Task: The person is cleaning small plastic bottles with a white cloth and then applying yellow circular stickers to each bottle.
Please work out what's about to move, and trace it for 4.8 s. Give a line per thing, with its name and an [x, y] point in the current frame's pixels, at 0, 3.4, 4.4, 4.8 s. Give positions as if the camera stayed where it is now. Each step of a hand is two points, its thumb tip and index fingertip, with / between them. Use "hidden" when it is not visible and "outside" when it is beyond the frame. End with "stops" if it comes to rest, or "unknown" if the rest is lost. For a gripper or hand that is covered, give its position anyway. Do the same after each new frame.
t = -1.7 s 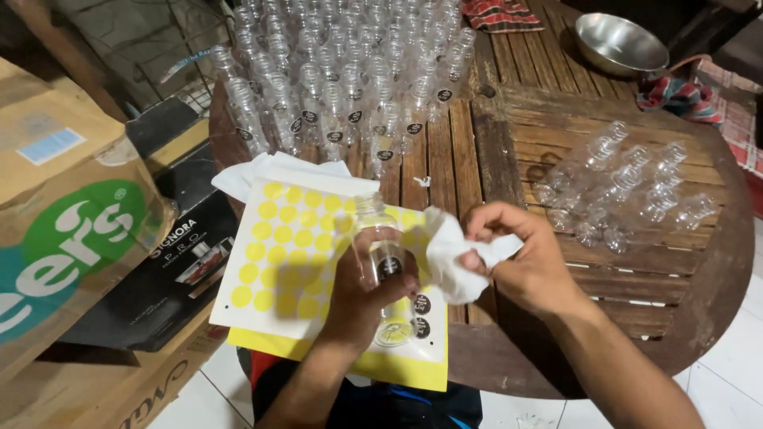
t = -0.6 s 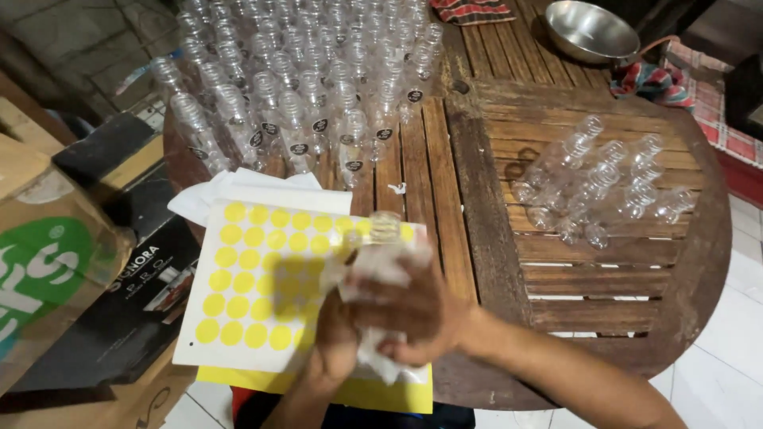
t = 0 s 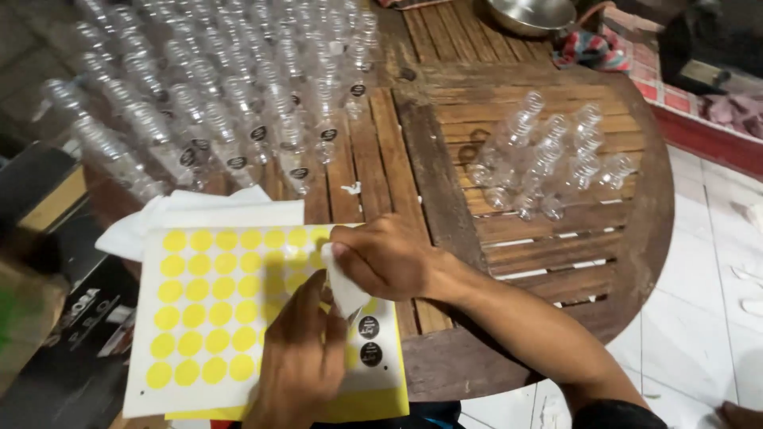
clear plastic bottle with round black label: [336, 312] [354, 320] [308, 271] [300, 280]
white wiping cloth: [346, 286] [358, 286] [347, 301] [350, 294]
left hand: [338, 309]/[326, 272] [335, 332]/[330, 314] [285, 276]/[306, 236] [275, 286]/[297, 243]
right hand: [335, 248]/[355, 268] [337, 250]/[303, 223] [352, 279]/[331, 239] [373, 272]/[355, 222]

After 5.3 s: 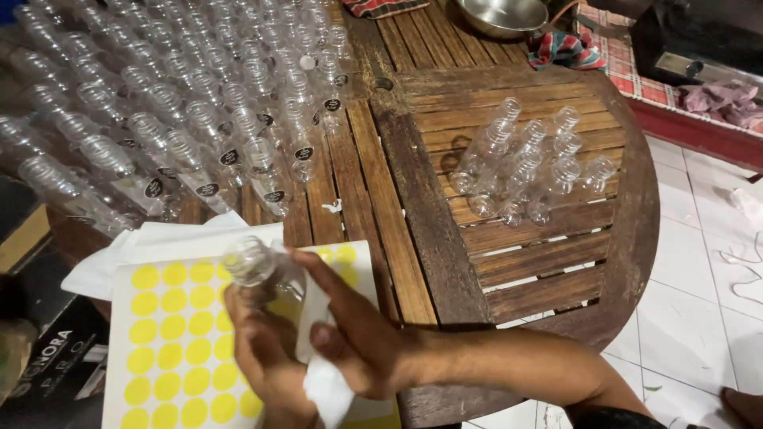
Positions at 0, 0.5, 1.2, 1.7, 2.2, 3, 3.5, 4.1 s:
clear plastic bottle with round black label: [272, 292] [265, 302] [357, 274] [352, 246] [335, 246] [286, 327] [290, 341] [289, 337]
white wiping cloth: [322, 363] [345, 291] [387, 242] [359, 267] [337, 269] [361, 269] [353, 266] [318, 256]
left hand: [250, 330]/[277, 278] [272, 342]/[207, 295] [358, 337]/[335, 273] [360, 323]/[333, 260] [341, 328]/[307, 251] [316, 349]/[300, 282] [348, 350]/[302, 278] [344, 322]/[275, 281]
right hand: [316, 337]/[278, 256] [358, 260]/[331, 242] [402, 199]/[379, 187] [376, 254]/[339, 200] [350, 283]/[325, 224] [368, 253]/[357, 269] [361, 229]/[327, 247] [337, 239]/[298, 237]

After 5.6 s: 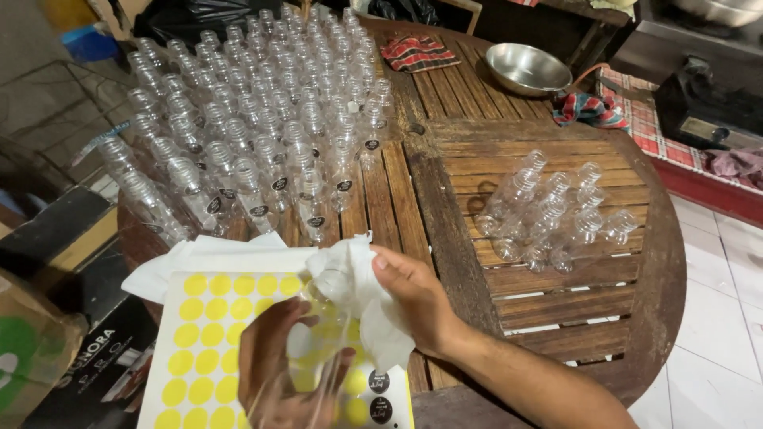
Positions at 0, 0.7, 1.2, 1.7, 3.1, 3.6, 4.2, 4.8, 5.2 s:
clear plastic bottle with round black label: [312, 355] [312, 329] hidden hidden [318, 312] [328, 309] [341, 351] [316, 345] [279, 330]
white wiping cloth: [364, 298] [385, 291] [362, 334] [371, 335] [327, 346] [326, 340] [363, 346] [350, 343] [316, 375]
left hand: [352, 345]/[304, 308] [333, 348]/[335, 309] unknown
right hand: [379, 262]/[344, 259] [408, 259]/[367, 245] [354, 322]/[324, 311] [363, 346]/[336, 335] [344, 364]/[335, 343] [346, 380]/[338, 365] [373, 313]/[353, 314] [371, 329]/[348, 305] [359, 355]/[336, 347]

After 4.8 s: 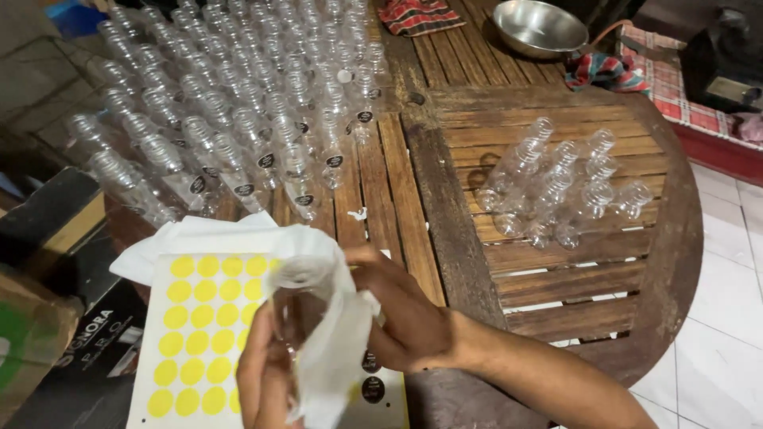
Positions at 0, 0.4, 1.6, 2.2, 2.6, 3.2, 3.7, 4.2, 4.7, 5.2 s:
clear plastic bottle with round black label: [303, 328] [267, 311] [336, 323] [354, 295] [391, 319] [231, 292] [277, 323] [371, 369] [369, 345] [361, 356]
white wiping cloth: [334, 328] [296, 362] [373, 272] [408, 260] [425, 240] [327, 311] [315, 311] [357, 289] [381, 288] [394, 305]
left hand: [274, 342]/[297, 290] [263, 338]/[258, 293] [292, 331]/[310, 311] [322, 316]/[347, 312] [377, 380]/[388, 341] [309, 314]/[275, 282] [337, 326]/[287, 294] [364, 402]/[351, 371] [372, 383]/[360, 324] [332, 348]/[387, 353]
right hand: [356, 313]/[332, 287] [340, 342]/[321, 331] [408, 248]/[403, 266] [423, 217]/[391, 216] [420, 213]/[408, 209] [330, 337]/[308, 257] [341, 317]/[316, 273] [363, 298]/[364, 247] [386, 263]/[397, 261] [397, 271]/[422, 268]

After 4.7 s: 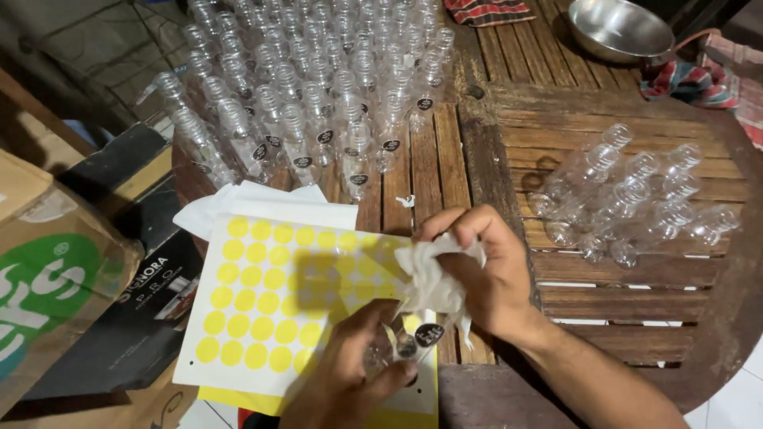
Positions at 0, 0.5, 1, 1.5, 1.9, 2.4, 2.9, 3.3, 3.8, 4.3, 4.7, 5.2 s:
clear plastic bottle with round black label: [411, 331] [401, 341] [410, 305] [414, 295] [409, 285] [414, 276] [371, 257] [387, 277] [359, 291] [377, 313] [370, 318] [391, 360]
white wiping cloth: [435, 276] [448, 295] [456, 259] [467, 245] [469, 245] [467, 231] [480, 218] [431, 245] [376, 357] [366, 362] [350, 384] [389, 330]
left hand: [412, 368]/[403, 310] [375, 328]/[426, 342] [374, 315]/[396, 287] [410, 334]/[387, 281] [391, 328]/[378, 280] [391, 326]/[369, 276] [353, 315]/[325, 269] [357, 308]/[342, 266] [330, 254]/[343, 231] [366, 272]/[402, 255] [375, 303]/[364, 276] [399, 307]/[385, 260]
right hand: [442, 253]/[457, 252] [454, 262]/[483, 262] [470, 235]/[503, 238] [481, 228]/[513, 226] [482, 222]/[513, 230] [479, 210]/[515, 214] [492, 199]/[508, 187] [448, 219]/[426, 215] [373, 365]/[332, 343] [365, 347]/[339, 314] [364, 395]/[313, 377] [394, 304]/[377, 292]

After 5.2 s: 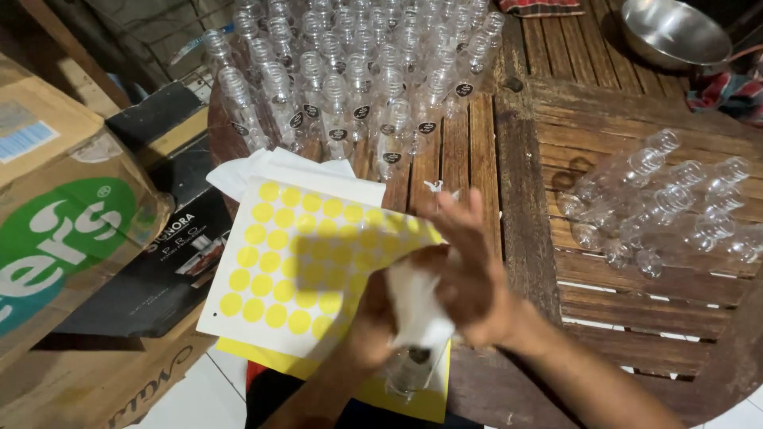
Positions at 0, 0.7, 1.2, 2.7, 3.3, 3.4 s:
clear plastic bottle with round black label: [415, 334] [414, 265] [384, 247] [419, 313] [413, 308] [419, 305]
white wiping cloth: [417, 304] [406, 275] [385, 310] [463, 230] [436, 270] [433, 260]
left hand: [426, 284]/[419, 236] [414, 255]/[388, 214] [350, 198]/[391, 206] [416, 255]/[443, 250] [394, 274]/[412, 270] [398, 292]/[431, 263]
right hand: [424, 280]/[409, 266] [431, 282]/[419, 226] [392, 348]/[383, 341] [442, 292]/[398, 284] [452, 231]/[422, 234] [464, 232]/[441, 227]

